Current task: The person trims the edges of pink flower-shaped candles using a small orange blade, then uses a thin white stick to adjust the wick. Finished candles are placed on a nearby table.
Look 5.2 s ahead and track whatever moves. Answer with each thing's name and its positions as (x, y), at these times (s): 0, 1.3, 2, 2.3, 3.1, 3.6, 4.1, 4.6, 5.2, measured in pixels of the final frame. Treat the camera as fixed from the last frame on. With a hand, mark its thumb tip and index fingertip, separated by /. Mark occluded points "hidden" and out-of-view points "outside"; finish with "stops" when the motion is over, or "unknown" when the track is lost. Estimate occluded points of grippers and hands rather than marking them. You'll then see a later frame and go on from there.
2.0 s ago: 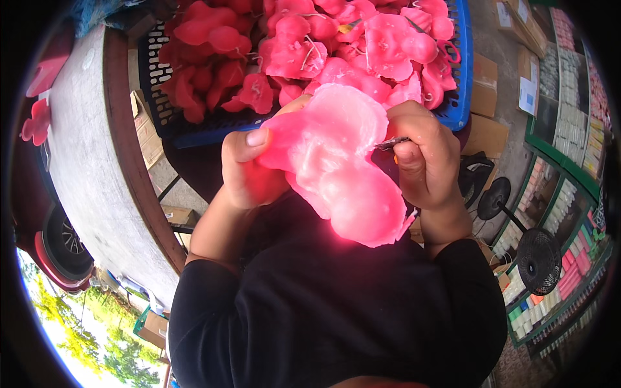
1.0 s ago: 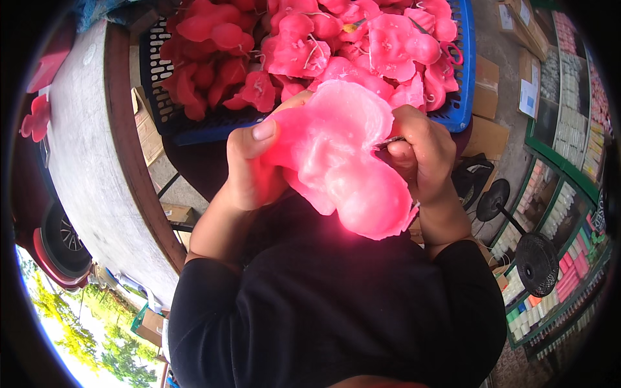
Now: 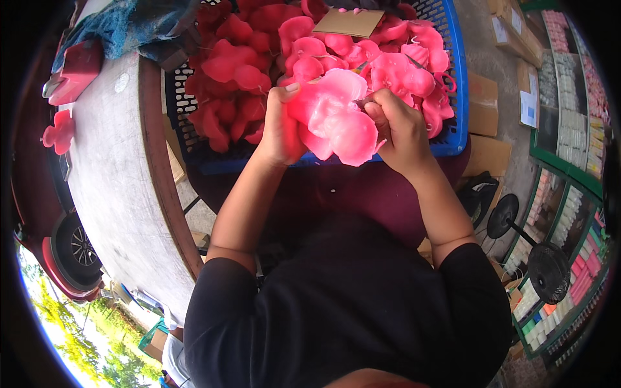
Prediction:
pink molded candle: (333, 116) (312, 148) (316, 163) (312, 171) (315, 97) (319, 111) (318, 116) (317, 128) (321, 148)
orange utility knife: (374, 107) (368, 151) (369, 159) (368, 164) (377, 124) (379, 143) (382, 150) (381, 159) (383, 170)
left hand: (288, 83)/(331, 83) (247, 114)/(308, 112) (268, 138)/(318, 118) (269, 151)/(320, 130) (300, 94)/(310, 82) (302, 114)/(302, 81) (305, 127)/(300, 74) (304, 145)/(304, 79) (311, 175)/(320, 89)
right hand: (361, 107)/(372, 108) (333, 153)/(338, 86) (354, 167)/(341, 104) (356, 172)/(335, 118) (353, 129)/(357, 68) (353, 144)/(353, 80) (356, 149)/(347, 92) (357, 161)/(349, 98) (359, 180)/(347, 113)

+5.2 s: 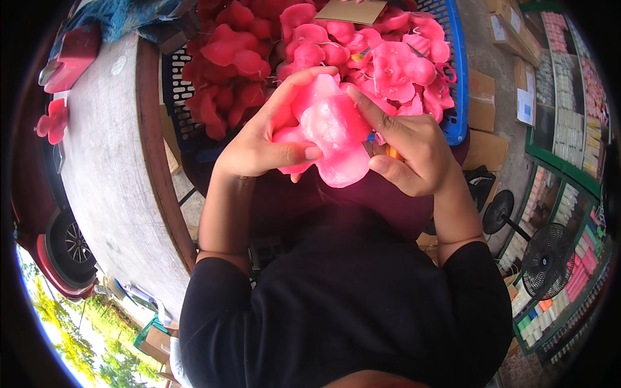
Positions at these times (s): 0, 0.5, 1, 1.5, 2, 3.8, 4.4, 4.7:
pink molded candle: (325, 129) (331, 103) (346, 118) (358, 117) (332, 95) (351, 149) (357, 143) (354, 147)
orange utility knife: (390, 151) (384, 118) (396, 111) (398, 122) (395, 122) (412, 134) (411, 129) (422, 145)
left hand: (315, 156)/(324, 70) (296, 79)/(307, 72) (335, 120)/(335, 85) (327, 104)/(339, 91) (301, 93)/(320, 79) (321, 181)/(338, 99) (322, 173)/(342, 95) (321, 182)/(342, 95)
right hand: (364, 162)/(354, 93) (364, 72)/(350, 67) (373, 74)/(362, 74) (390, 73)/(362, 73) (401, 75)/(372, 73) (397, 140)/(392, 78) (390, 135)/(402, 67) (406, 156)/(398, 78)

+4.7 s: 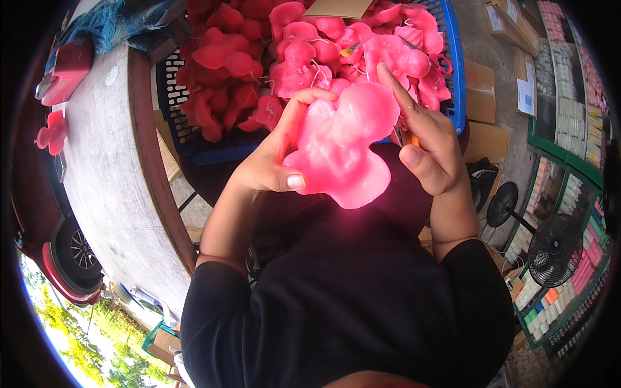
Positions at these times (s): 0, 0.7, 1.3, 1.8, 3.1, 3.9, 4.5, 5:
pink molded candle: (343, 145) (341, 149) (331, 156) (324, 157) (343, 135) (341, 169) (335, 143) (349, 140)
orange utility knife: (411, 140) (406, 143) (404, 153) (397, 153) (401, 123) (444, 134) (402, 135) (401, 124)
left hand: (308, 182)/(331, 93) (307, 192)/(333, 97) (292, 200)/(323, 102) (283, 207)/(323, 102) (297, 167)/(326, 83) (303, 217)/(335, 113) (270, 169)/(322, 93) (283, 161)/(334, 105)
right hand: (395, 152)/(383, 72) (392, 151)/(384, 75) (386, 166)/(369, 90) (390, 169)/(364, 101) (380, 128)/(383, 60) (402, 133)/(400, 114) (375, 145)/(380, 74) (376, 125)/(382, 62)

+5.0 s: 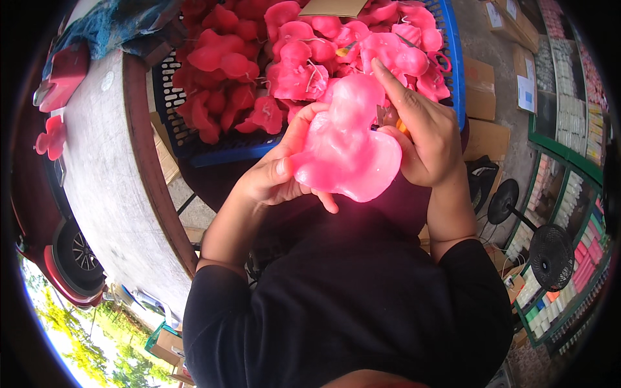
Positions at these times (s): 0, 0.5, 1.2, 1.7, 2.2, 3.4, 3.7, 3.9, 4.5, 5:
pink molded candle: (346, 142) (343, 145) (335, 169) (338, 166) (332, 163) (320, 163) (318, 163) (316, 162) (345, 121) (338, 103)
orange utility knife: (399, 125) (402, 131) (402, 144) (412, 161) (405, 158) (401, 169) (398, 164) (394, 158) (388, 112) (410, 127)
left hand: (278, 165)/(331, 106) (294, 184)/(323, 100) (283, 212)/(324, 112) (272, 207)/(329, 108) (281, 194)/(324, 106) (275, 174)/(325, 106) unknown
right hand: (374, 127)/(379, 62) (385, 136)/(377, 70) (399, 158)/(373, 84) (397, 177)/(382, 85) (390, 169)/(376, 83) (388, 180)/(363, 103) (381, 175)/(364, 100) (381, 165)/(360, 97) (377, 113)/(379, 64) (392, 101)/(380, 69)

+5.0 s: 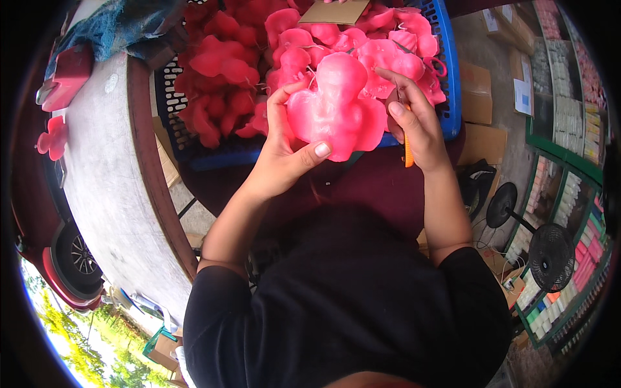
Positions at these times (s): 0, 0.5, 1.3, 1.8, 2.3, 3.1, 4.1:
pink molded candle: (337, 109) (313, 75) (313, 77) (314, 79) stops
orange utility knife: (407, 131) (376, 113) (350, 163) (353, 168) (354, 168) (351, 175) (350, 172)
left hand: (328, 144)/(299, 82) (295, 91)/(299, 73) (290, 96)/(300, 73) (289, 95)/(301, 75) (288, 97)/(299, 74) (286, 102)/(297, 79) (286, 96)/(296, 74)
right hand: (389, 106)/(377, 76) (354, 92)/(362, 65) (331, 158)/(329, 106) (332, 162)/(333, 114) (333, 163)/(335, 115) (327, 171)/(332, 120) (326, 170)/(330, 122)

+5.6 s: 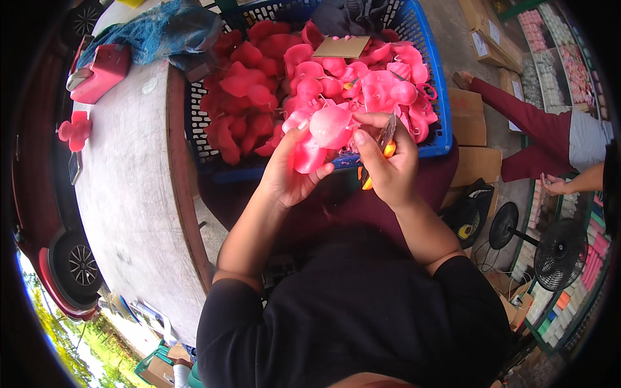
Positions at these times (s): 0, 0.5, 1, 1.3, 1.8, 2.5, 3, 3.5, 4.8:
pink molded candle: (317, 135) (299, 142) (309, 148) (307, 145) (308, 146) (307, 151) (309, 149) (310, 157) (324, 148)
orange utility knife: (381, 153) (380, 170) (365, 173) (364, 173) (368, 179) (364, 177) (363, 177) (367, 192) (380, 173)
left hand: (296, 123)/(319, 121) (263, 127)/(296, 113) (279, 126)/(306, 116) (287, 128)/(300, 110) (289, 131)/(300, 109) (290, 141)/(297, 110) (292, 139)/(300, 111) (292, 154)/(303, 110) (306, 147)/(315, 110)
right hand: (352, 141)/(357, 121) (370, 185)/(357, 136) (349, 185)/(336, 119) (344, 179)/(337, 117) (350, 191)/(335, 123) (353, 191)/(334, 132) (349, 189)/(339, 128) (359, 204)/(336, 146) (358, 200)/(361, 114)

